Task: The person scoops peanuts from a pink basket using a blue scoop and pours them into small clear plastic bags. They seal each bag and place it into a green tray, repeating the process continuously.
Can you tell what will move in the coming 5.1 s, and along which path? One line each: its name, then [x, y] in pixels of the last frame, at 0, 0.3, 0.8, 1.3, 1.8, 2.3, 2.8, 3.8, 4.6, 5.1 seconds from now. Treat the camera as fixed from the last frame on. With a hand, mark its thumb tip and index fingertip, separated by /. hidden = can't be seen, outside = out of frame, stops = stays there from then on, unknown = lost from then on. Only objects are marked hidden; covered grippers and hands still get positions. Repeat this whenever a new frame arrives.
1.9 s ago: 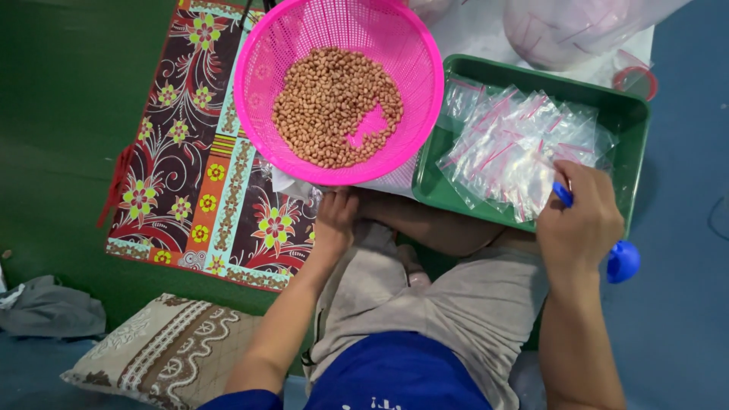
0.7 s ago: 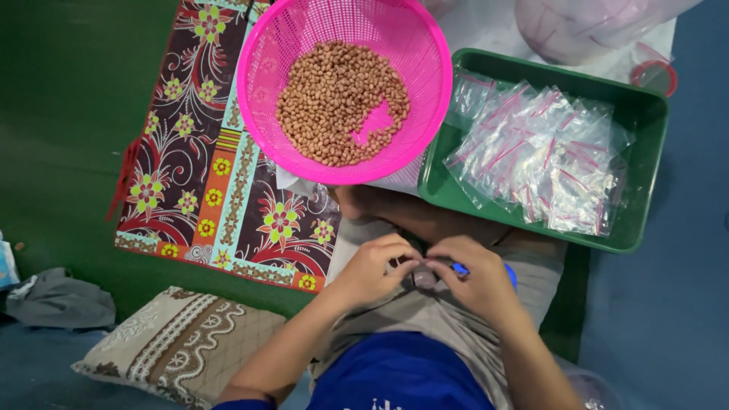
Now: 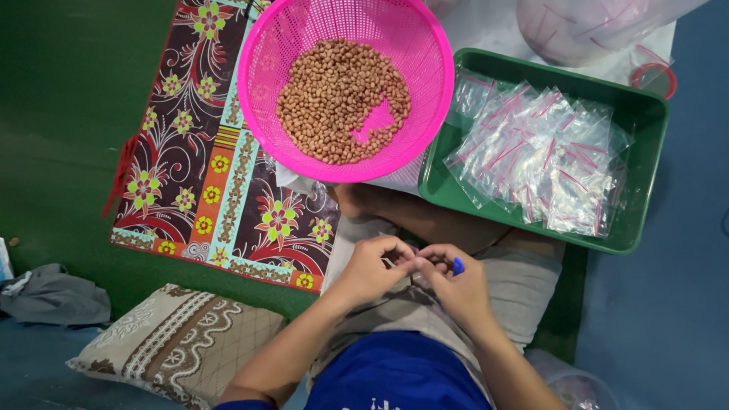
blue plastic scoop: [458, 271] [455, 285] [458, 272] [450, 288] [471, 276] [477, 275] [484, 140] [387, 118] [385, 138] [476, 241]
small clear zip bag: [418, 264] [415, 253] [420, 244] [416, 256] [419, 251] [415, 269] [289, 157] [300, 116] [322, 115] [331, 131]
left hand: [418, 262]/[413, 256] [420, 262]/[416, 253] [415, 253]/[412, 247] [417, 262]/[414, 254] [410, 254]/[412, 245] [394, 282]/[410, 270] [271, 185]/[266, 182] [294, 127]/[294, 130] [311, 128]/[300, 126] [317, 134]/[310, 142]
right hand: [417, 263]/[422, 255] [424, 258]/[425, 252] [416, 256]/[416, 248] [415, 260]/[417, 253] [426, 253]/[429, 256] [424, 265]/[431, 262] [574, 144]/[529, 126] [430, 138]/[420, 124] [464, 215]/[447, 176] [513, 215]/[476, 217]

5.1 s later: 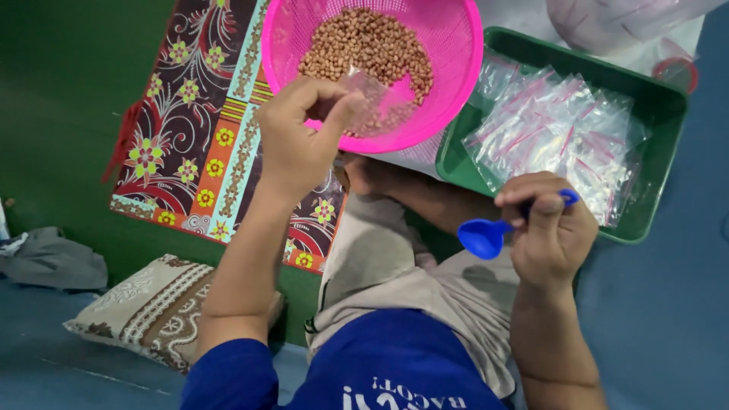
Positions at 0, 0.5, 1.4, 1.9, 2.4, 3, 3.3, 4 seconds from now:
blue plastic scoop: [510, 222] [502, 218] [396, 108] [402, 112] [412, 97] [477, 167] [497, 246] [477, 249]
small clear zip bag: [374, 100] [355, 87] [310, 91] [319, 96] [324, 103] [336, 110] [402, 213] [428, 239]
left hand: [361, 102]/[349, 111] [350, 86]/[342, 83] [312, 97]/[312, 95] [320, 100]/[321, 96] [323, 108]/[310, 102] [338, 119]/[336, 116] [398, 218]/[392, 214] [426, 239]/[421, 233]
right hand: [553, 197]/[510, 200] [537, 193]/[495, 188] [426, 125]/[416, 115] [436, 128]/[426, 117] [463, 143]/[452, 123] [597, 210]/[546, 187] [479, 230]/[477, 204] [433, 240]/[432, 233]

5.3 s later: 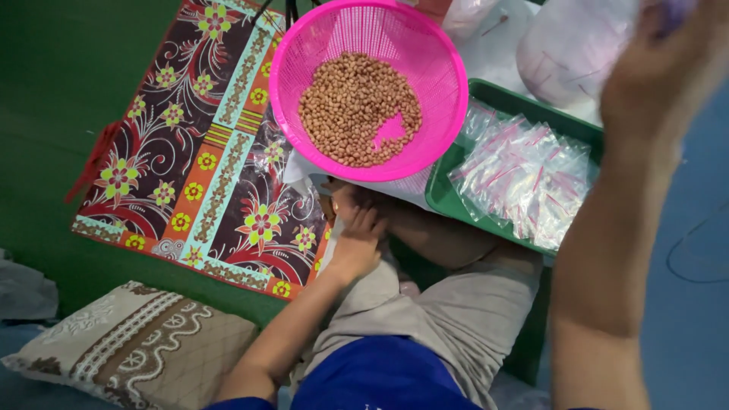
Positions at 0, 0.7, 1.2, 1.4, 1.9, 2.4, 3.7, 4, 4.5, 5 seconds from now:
blue plastic scoop: hidden [581, 228] [591, 231] [592, 237] [539, 259] [458, 280] [446, 297] [441, 281] [439, 278] [505, 225]
small clear zip bag: hidden hidden hidden hidden [489, 247] [421, 288] [417, 267] [406, 276] [408, 278] [396, 264]
left hand: [382, 244]/[386, 223] [400, 210]/[394, 201] [409, 231]/[403, 196] [408, 233]/[404, 195] [404, 254]/[399, 236] [423, 275]/[422, 275] [416, 281]/[414, 277] [405, 267]/[401, 261] [400, 281]/[404, 281] [384, 264]/[388, 259]

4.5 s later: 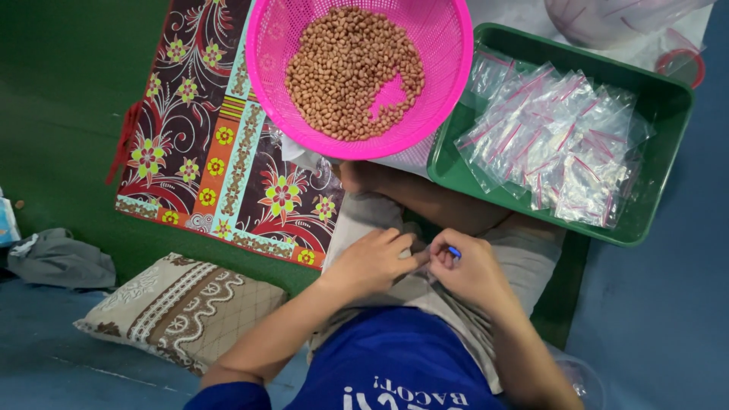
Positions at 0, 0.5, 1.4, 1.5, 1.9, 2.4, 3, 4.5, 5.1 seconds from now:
blue plastic scoop: [453, 254] [521, 202] [406, 112] [420, 101] [432, 83] [428, 89] [382, 117] [475, 245] [480, 249]
small clear zip bag: [419, 255] [404, 242] [327, 150] [321, 133] [343, 106] [355, 101] [338, 97] [423, 244] [419, 244]
left hand: [410, 259]/[415, 258] [392, 243]/[396, 237] [308, 165]/[308, 160] [299, 149]/[300, 143] [326, 116]/[325, 105] [335, 107]/[338, 96] [335, 96]/[322, 90] [420, 236]/[418, 229] [414, 229]/[413, 227]
right hand: [433, 261]/[436, 254] [649, 203]/[559, 198] [444, 106]/[428, 106] [459, 105]/[443, 100] [467, 109]/[457, 91] [466, 121]/[454, 99] [418, 181]/[415, 154] [428, 234]/[429, 229] [423, 230]/[422, 232]

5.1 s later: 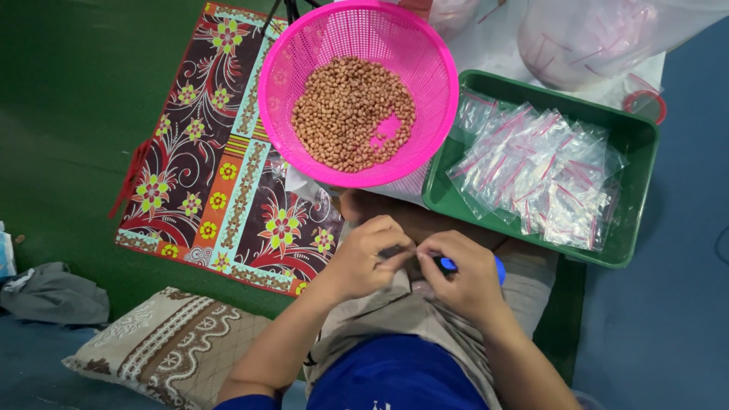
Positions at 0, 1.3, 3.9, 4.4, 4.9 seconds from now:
blue plastic scoop: [473, 268] [457, 258] [565, 244] [575, 239] [582, 246]
right hand: [419, 251]/[418, 253] [422, 261]/[424, 260] [498, 207]/[504, 184] [507, 203]/[520, 189] [529, 206]/[526, 204]

